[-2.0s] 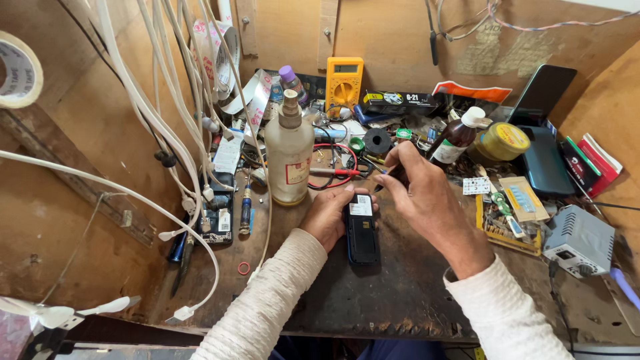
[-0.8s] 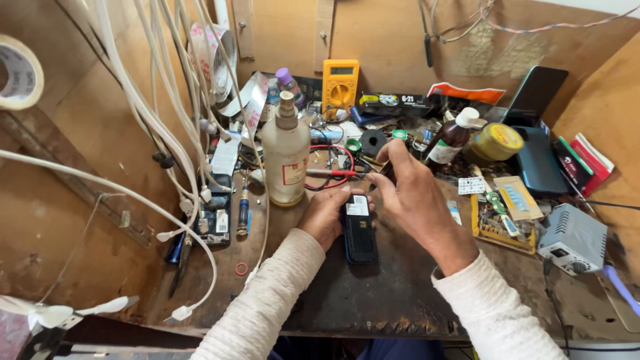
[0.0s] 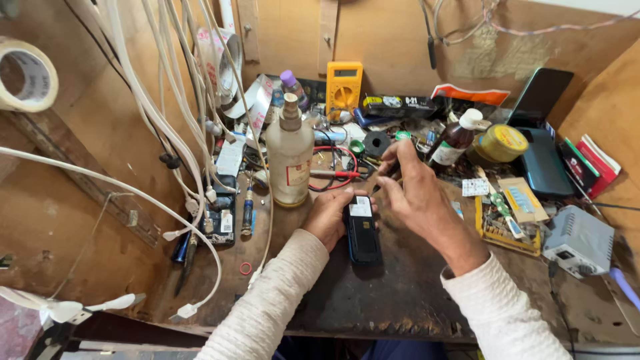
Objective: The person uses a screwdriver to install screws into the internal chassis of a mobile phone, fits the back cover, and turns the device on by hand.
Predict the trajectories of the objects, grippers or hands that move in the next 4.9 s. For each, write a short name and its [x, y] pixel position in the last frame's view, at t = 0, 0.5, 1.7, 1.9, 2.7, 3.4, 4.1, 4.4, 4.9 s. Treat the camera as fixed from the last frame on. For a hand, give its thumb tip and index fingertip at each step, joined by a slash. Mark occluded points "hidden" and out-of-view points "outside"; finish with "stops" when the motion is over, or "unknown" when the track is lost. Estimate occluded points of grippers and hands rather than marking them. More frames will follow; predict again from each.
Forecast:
black precision screwdriver: [387, 172] [390, 174] [454, 165] [417, 212] [415, 222] [450, 201] [407, 191] [402, 191] [400, 191]
left hand: [351, 187]/[367, 194] [351, 187]/[368, 193] [348, 187]/[361, 188] [343, 182]/[357, 178] [349, 192]/[360, 199] [346, 200]/[364, 207] [344, 185]/[378, 200] [354, 198]/[377, 196] [360, 198]/[381, 192]
right hand: [379, 175]/[389, 157] [379, 173]/[394, 158] [435, 162]/[446, 150] [381, 240]/[410, 218] [393, 244]/[400, 214] [435, 204]/[441, 184] [391, 186]/[387, 191] [388, 193]/[385, 195] [385, 191]/[382, 193]

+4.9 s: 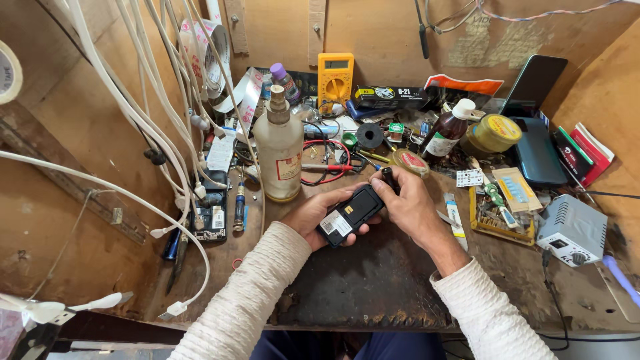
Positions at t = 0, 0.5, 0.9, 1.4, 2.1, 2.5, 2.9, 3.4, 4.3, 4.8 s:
black precision screwdriver: [389, 180] [399, 176] [425, 169] [412, 183] [410, 186] [408, 185] [408, 182] [404, 181] [405, 181] [393, 171]
left hand: [349, 189]/[370, 182] [349, 188]/[371, 181] [350, 189]/[371, 188] [352, 193]/[371, 186] [352, 192]/[371, 186] [352, 193]/[371, 187] [352, 191]/[372, 186] [362, 215]/[372, 190] [365, 228]/[373, 191] [362, 227]/[371, 192]
right hand: [374, 180]/[372, 183] [384, 180]/[379, 178] [408, 168]/[401, 161] [414, 178]/[421, 168] [411, 180]/[418, 172] [409, 179]/[415, 172] [408, 174]/[417, 169] [401, 175]/[412, 168] [401, 172]/[411, 168] [389, 171]/[399, 161]

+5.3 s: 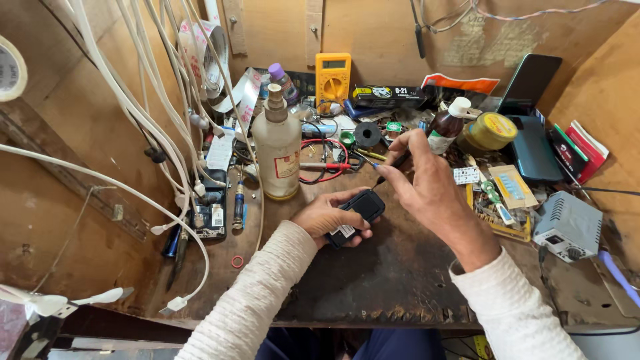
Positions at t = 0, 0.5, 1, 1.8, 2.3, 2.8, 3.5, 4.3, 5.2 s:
black precision screwdriver: [393, 167] [391, 167] [391, 168] [395, 169] [394, 169] [395, 170] [442, 148] [438, 197] [437, 202]
left hand: [363, 226]/[371, 191] [361, 224]/[370, 190] [362, 226]/[372, 192] [365, 226]/[374, 193] [364, 228]/[372, 194] [364, 229]/[373, 196] [364, 232]/[372, 195] [347, 186]/[368, 182] [346, 192]/[358, 179]
right hand: [381, 164]/[395, 147] [381, 163]/[398, 148] [380, 166]/[395, 150] [383, 170]/[392, 152] [382, 167]/[399, 151] [384, 171]/[398, 155] [434, 138]/[456, 120] [423, 209]/[436, 204] [426, 205]/[433, 196]

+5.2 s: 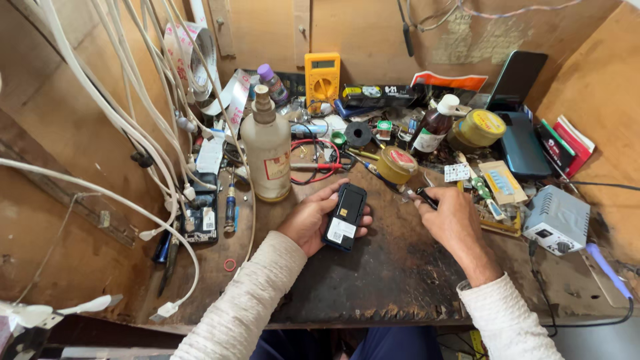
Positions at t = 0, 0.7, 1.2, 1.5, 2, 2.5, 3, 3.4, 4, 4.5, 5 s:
black precision screwdriver: [428, 199] [412, 198] [438, 186] [435, 186] [440, 183] [424, 187] [432, 183] [418, 183] [405, 191] [441, 191] [490, 188]
metal tweezers: [408, 195] [404, 191] [425, 177] hidden hidden hidden hidden hidden hidden [445, 193] [445, 193]
left hand: [337, 192]/[349, 179] [339, 189]/[353, 180] [339, 191]/[354, 183] [339, 191]/[355, 182] [339, 192]/[353, 182] [338, 192]/[352, 181] [336, 192]/[350, 182] [338, 192]/[359, 193] stops
right hand: [417, 202]/[423, 193] [402, 202]/[412, 188] [426, 190]/[426, 185] [422, 195]/[425, 191] [421, 192]/[418, 188] [414, 196]/[413, 187] [416, 193]/[417, 187] [401, 193]/[409, 187] [390, 200]/[393, 190] [425, 200]/[429, 196] [474, 181]/[481, 180]

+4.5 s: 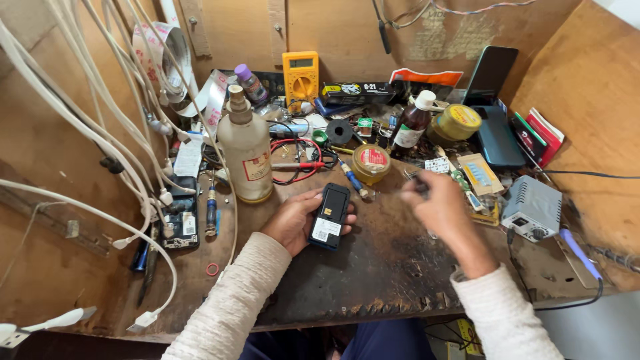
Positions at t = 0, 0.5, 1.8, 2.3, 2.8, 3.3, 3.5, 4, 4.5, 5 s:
black precision screwdriver: [420, 186] [466, 182] [372, 171] [379, 179] [375, 182] [394, 180] [393, 163] [381, 179] [376, 183] [374, 182]
left hand: [319, 192]/[340, 193] [317, 189]/[340, 192] [321, 188]/[342, 176] [318, 190]/[340, 175] [318, 191]/[338, 175] [314, 184]/[336, 181] [314, 185]/[337, 181] stops
right hand: [405, 196]/[409, 191] [452, 175]/[458, 174] [353, 175]/[351, 176] [358, 179]/[356, 181] [355, 183]/[357, 181] [382, 169]/[372, 162] [378, 166]/[370, 157] [379, 175]/[385, 161] [375, 181]/[381, 168] [373, 180]/[380, 168]

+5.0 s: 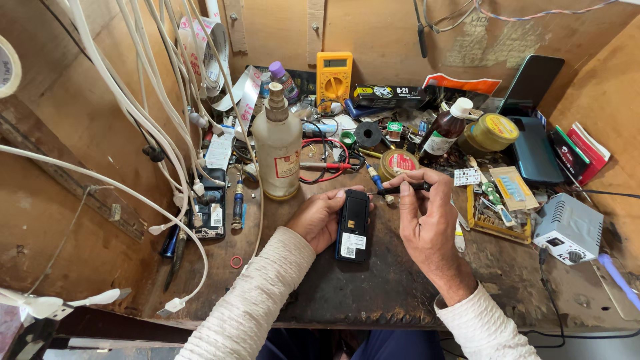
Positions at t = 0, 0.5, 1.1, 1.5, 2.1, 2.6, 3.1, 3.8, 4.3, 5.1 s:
black precision screwdriver: [404, 188] [402, 188] [397, 183] [391, 178] [392, 175] stops
right hand: [403, 186]/[412, 174] [402, 185]/[411, 173] [383, 176]/[396, 175] [379, 173]/[393, 162] [380, 174]/[396, 162] [382, 179]/[391, 165] [381, 178]/[396, 165] [382, 178]/[392, 161] [379, 171]/[398, 159] [376, 170]/[396, 158]

